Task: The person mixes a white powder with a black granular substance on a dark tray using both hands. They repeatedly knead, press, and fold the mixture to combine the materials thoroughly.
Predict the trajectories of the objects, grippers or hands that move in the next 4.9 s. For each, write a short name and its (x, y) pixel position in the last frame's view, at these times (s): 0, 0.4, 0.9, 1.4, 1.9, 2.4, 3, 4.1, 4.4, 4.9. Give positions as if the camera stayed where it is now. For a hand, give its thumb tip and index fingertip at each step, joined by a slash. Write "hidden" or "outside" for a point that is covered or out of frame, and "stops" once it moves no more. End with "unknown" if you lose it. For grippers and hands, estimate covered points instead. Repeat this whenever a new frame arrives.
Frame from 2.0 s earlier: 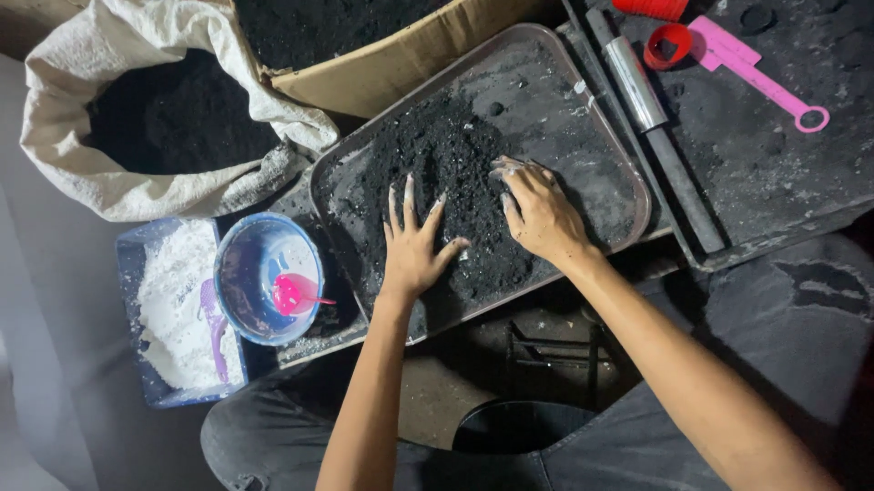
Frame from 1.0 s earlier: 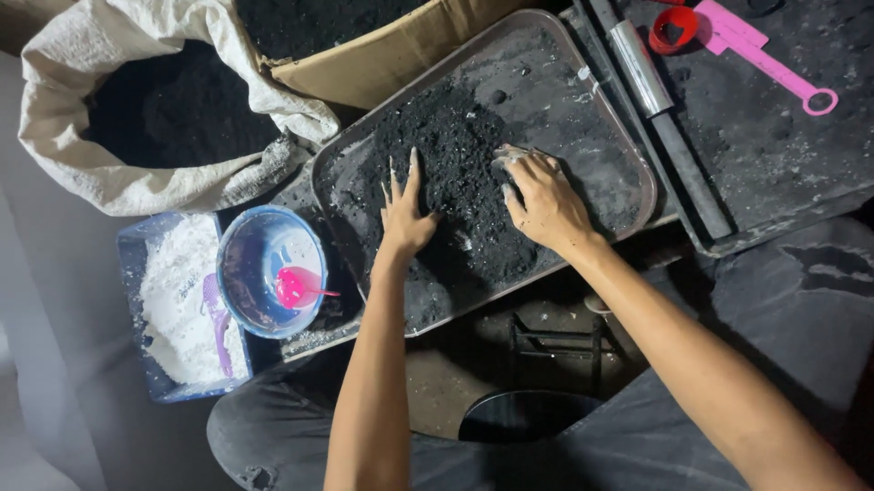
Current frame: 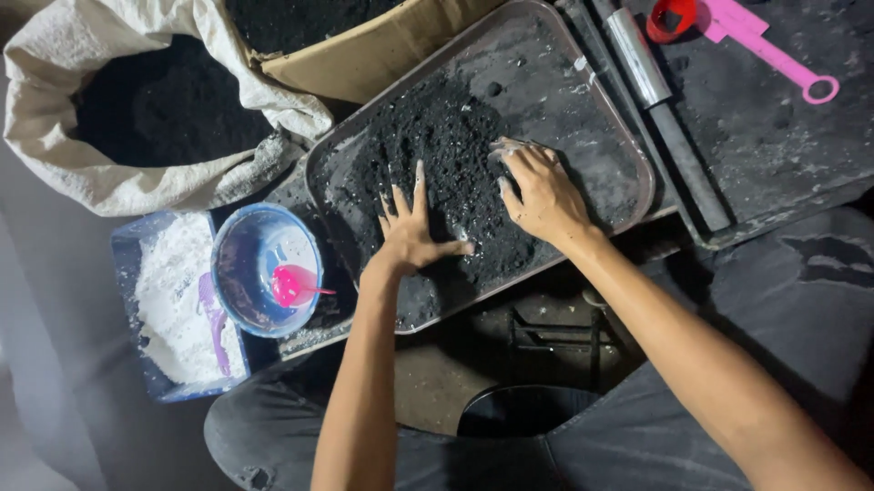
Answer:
black granular mixture: (449, 175) (451, 176) (444, 175) (451, 178) (448, 173) (435, 185) stops
left hand: (476, 252)/(422, 165) (462, 220)/(424, 165) (523, 241)/(451, 163) (465, 209)/(446, 152) (451, 237)/(425, 187) (403, 158)/(380, 135) (388, 162)/(381, 148) stops
right hand: (500, 181)/(497, 161) (499, 179)/(495, 158) (516, 176)/(509, 155) (512, 171)/(507, 150) (499, 174)/(502, 151) (446, 122)/(437, 94) (446, 116)/(443, 104) (461, 126)/(462, 97) (431, 186)/(423, 154) (453, 177)/(441, 164)

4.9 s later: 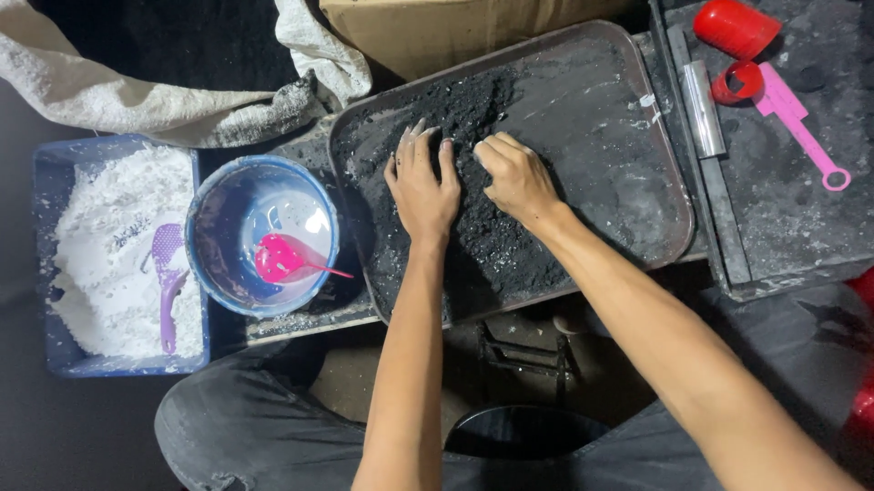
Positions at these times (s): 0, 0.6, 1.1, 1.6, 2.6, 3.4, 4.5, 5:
right hand: (489, 179)/(485, 162) (477, 199)/(472, 156) (486, 213)/(476, 166) (486, 209)/(475, 162) (504, 199)/(486, 153) (594, 227)/(598, 207) (469, 159)/(463, 123) (501, 225)/(480, 190)

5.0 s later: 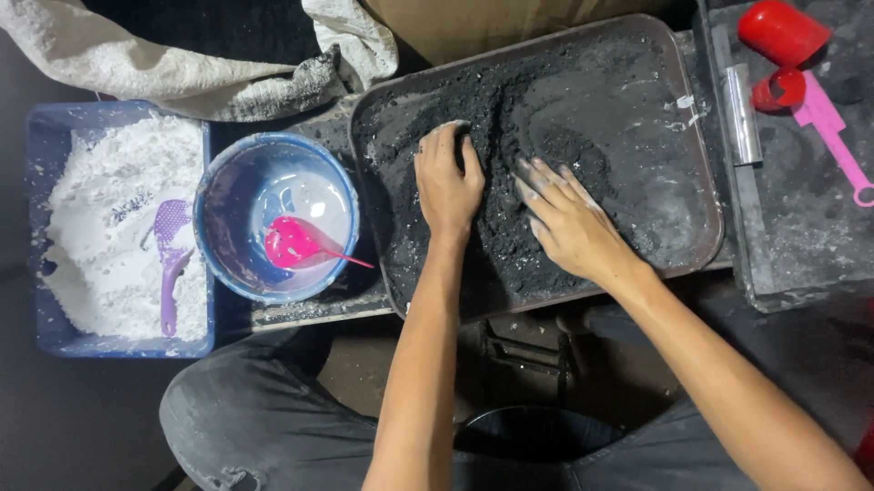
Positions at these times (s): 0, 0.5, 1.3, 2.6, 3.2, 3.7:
left hand: (467, 141)/(462, 127) (466, 139)/(463, 127) (476, 187)/(462, 151) (486, 208)/(480, 169) (456, 191)/(455, 179) (466, 182)/(457, 196)
right hand: (531, 223)/(513, 184) (523, 191)/(543, 145) (505, 174)/(519, 143) (512, 156)/(526, 173) (514, 154)/(526, 172) (514, 153)/(533, 177)

